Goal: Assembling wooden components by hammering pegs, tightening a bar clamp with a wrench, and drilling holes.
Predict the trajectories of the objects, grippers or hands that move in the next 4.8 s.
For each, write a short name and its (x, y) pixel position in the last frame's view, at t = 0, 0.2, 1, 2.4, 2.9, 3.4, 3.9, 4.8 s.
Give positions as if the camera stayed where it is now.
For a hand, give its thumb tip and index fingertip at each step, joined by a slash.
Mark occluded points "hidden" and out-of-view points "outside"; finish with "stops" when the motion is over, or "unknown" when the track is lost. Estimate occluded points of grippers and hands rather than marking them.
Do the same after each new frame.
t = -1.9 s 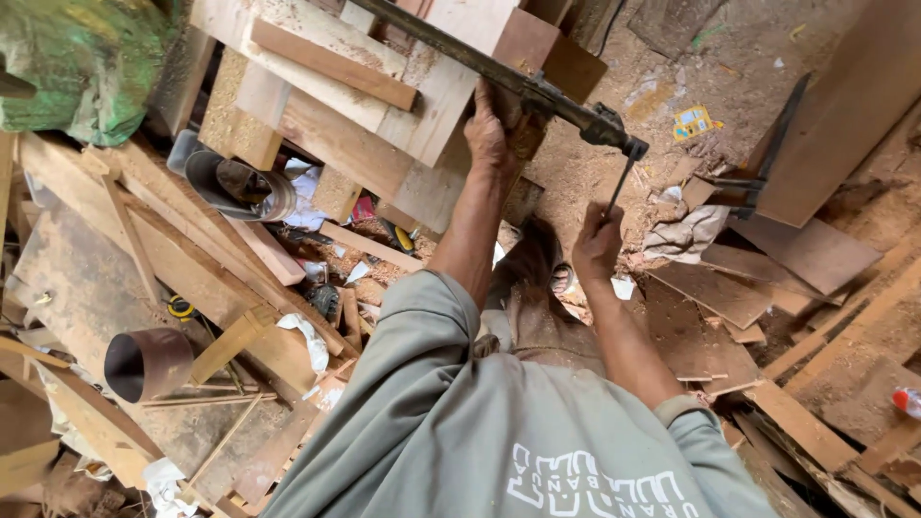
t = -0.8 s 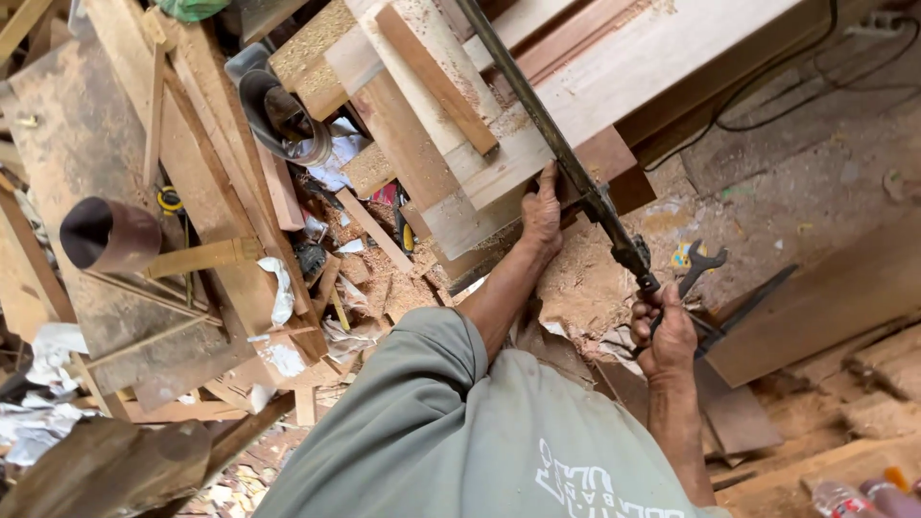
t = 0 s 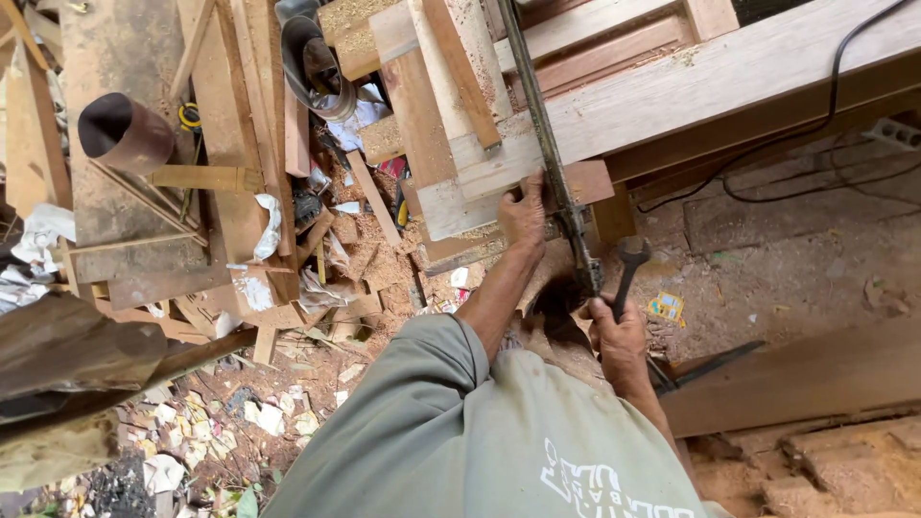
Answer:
long metal bar clamp: (544, 137) (547, 135) (559, 130) (514, 60) (551, 25) outside outside (759, 33)
open-ended steel wrench: (623, 288) (623, 284) (639, 279) (622, 283) (670, 271) (795, 243) (836, 212) (848, 228)
reddish-brown wooden block: (571, 186) (551, 192) (511, 168) hidden hidden (504, 165) stops
left hand: (545, 171)/(536, 193) (532, 170)/(519, 190) (481, 157)/(468, 179) (534, 61)/(517, 59) (578, 31)/(564, 35) outside outside (505, 159)/(448, 177)
right hand: (597, 300)/(596, 298) (599, 303)/(600, 298) (619, 299)/(622, 293) (609, 305)/(610, 292) (659, 293)/(660, 280) (778, 269)/(773, 258) (822, 241)/(818, 235) (816, 252)/(822, 250)

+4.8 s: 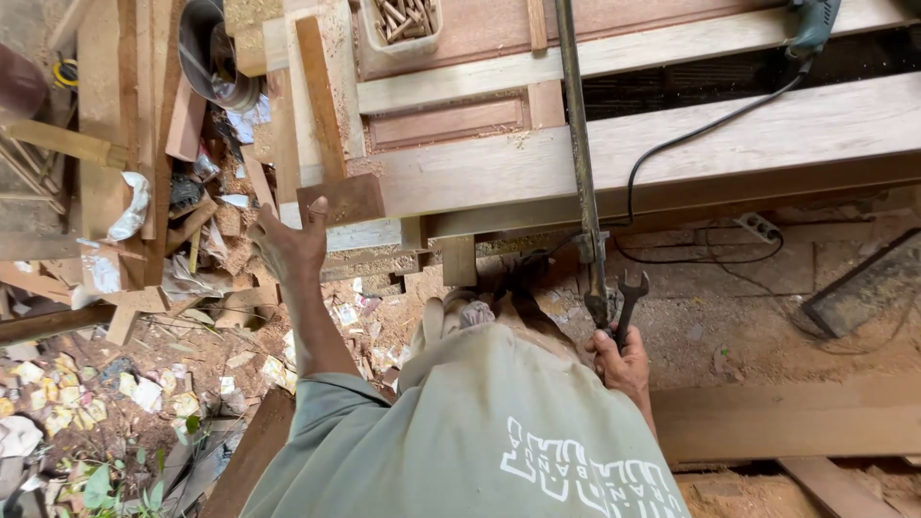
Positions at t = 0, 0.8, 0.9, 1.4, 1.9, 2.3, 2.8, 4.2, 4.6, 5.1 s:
long metal bar clamp: (578, 129) (566, 119) (567, 123) (570, 151) (572, 110) (601, 70) (569, 72) (567, 126) (565, 122) (557, 80)
open-ended steel wrench: (626, 315) (621, 316) (623, 318) (620, 319) (606, 328) (619, 314) (600, 338) (607, 325) (622, 328) (586, 330)
reddish-brown wooden block: (341, 201) (337, 206) (348, 213) (501, 239) (526, 220) (539, 213) (564, 216) (564, 212) (564, 210) (554, 210)
left hand: (326, 197)/(273, 202) (338, 212)/(291, 218) (354, 220)/(318, 224) (487, 244)/(471, 228) (506, 215)/(499, 217) (529, 191)/(504, 208) (567, 197)/(548, 205) (557, 191)/(543, 204) (553, 192)/(537, 204) (541, 194)/(527, 202)
right hand: (598, 331)/(606, 329) (593, 327)/(600, 329) (594, 328)/(601, 329) (604, 326)/(601, 329) (571, 327)/(597, 321) (583, 325)/(596, 324) (567, 337)/(597, 338) (614, 328)/(585, 337) (601, 329)/(598, 336) (582, 326)/(579, 329)

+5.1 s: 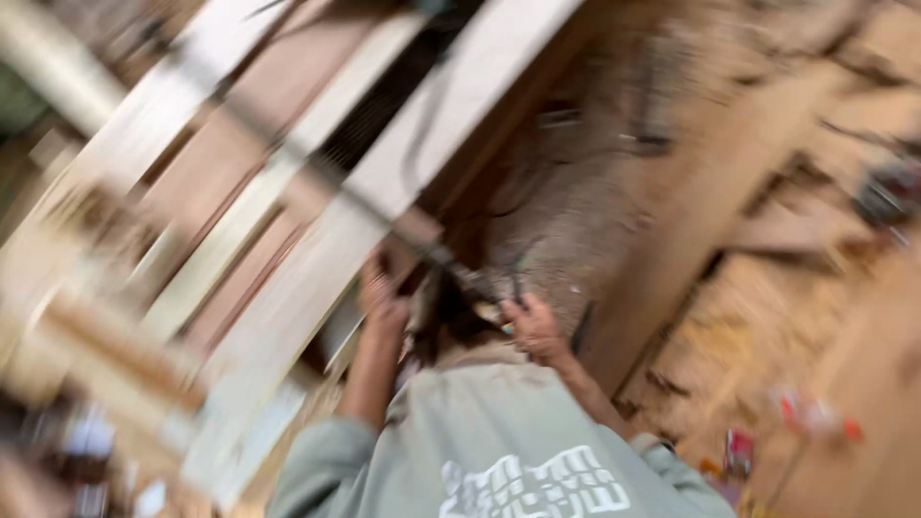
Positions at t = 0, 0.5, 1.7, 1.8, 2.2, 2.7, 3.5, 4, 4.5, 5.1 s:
long metal bar clamp: (309, 161) (327, 146) (323, 147) (323, 147) (332, 171) (343, 181) (326, 164) (309, 148) (313, 153) (322, 183)
open-ended steel wrench: (515, 299) (522, 281) (529, 296) (536, 315) (509, 337) (498, 330) (492, 327) (495, 321) (497, 325) (491, 346)
left hand: (386, 240)/(387, 252) (395, 220)/(392, 234) (386, 238)/(396, 246) (385, 253)/(394, 265) (457, 283)/(458, 281) (485, 270)/(476, 269) (485, 273)/(470, 271) (484, 269)/(472, 267) (476, 252)/(472, 273) (486, 264)/(478, 267)
right hand: (509, 300)/(511, 303) (502, 300)/(506, 295) (521, 314)/(517, 314) (521, 326)/(518, 332) (496, 357)/(500, 351) (483, 345)/(486, 340) (469, 332)/(478, 332) (480, 327)/(483, 324) (484, 330)/(478, 333) (488, 336)/(493, 340)

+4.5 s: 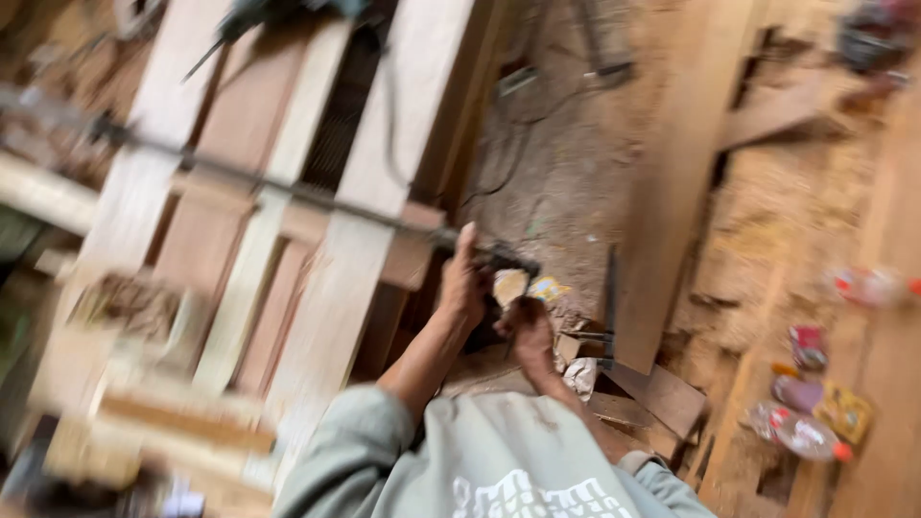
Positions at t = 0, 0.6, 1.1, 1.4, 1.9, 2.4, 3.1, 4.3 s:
long metal bar clamp: (288, 189) (318, 210) (303, 216) (294, 209) stops
open-ended steel wrench: (522, 295) (537, 309) (544, 322) (552, 313) (544, 304) (553, 302) (591, 247) (595, 220)
left hand: (477, 231)/(481, 253) (491, 238)/(484, 245) (460, 229)/(465, 257) (478, 239)/(468, 261) (473, 232)/(473, 255) (479, 243)/(466, 264) stops
right hand: (512, 304)/(508, 309) (518, 307)/(524, 309) (526, 342)/(524, 338) (538, 339)/(527, 327) (525, 344)/(530, 331) (571, 324)/(565, 292) (600, 192)/(580, 205) (564, 169)/(558, 174)

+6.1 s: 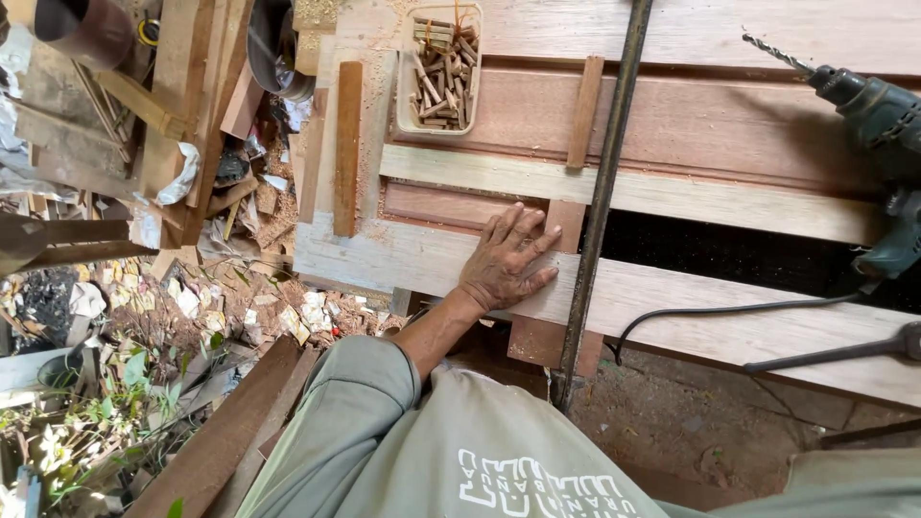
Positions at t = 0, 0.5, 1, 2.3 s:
dark-handled hammer: hidden hidden outside (474, 483)
left hand: (556, 272)/(561, 230) (550, 274)/(555, 253) (538, 281)/(543, 244) (514, 285)/(531, 232)

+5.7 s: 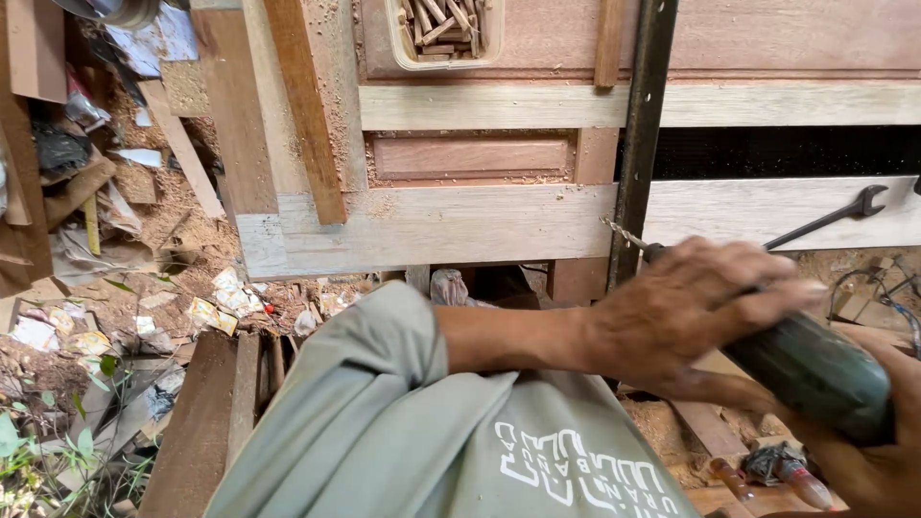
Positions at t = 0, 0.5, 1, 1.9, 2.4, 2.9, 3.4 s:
green corded electric drill: (777, 350) (743, 306) (732, 297) (733, 289) (743, 277) (729, 270) (725, 266)
left hand: (765, 418)/(808, 293) (783, 363)/(781, 253) (765, 352)/(764, 242) (768, 343)/(757, 236) (778, 329)/(765, 228) (757, 315)/(751, 220) (755, 310)/(743, 218)
right hand: (788, 407)/(832, 326) (761, 369)/(803, 287) (746, 349)/(791, 277) (755, 344)/(793, 278) (750, 337)/(799, 266) (747, 331)/(790, 261) (737, 324)/(781, 257)

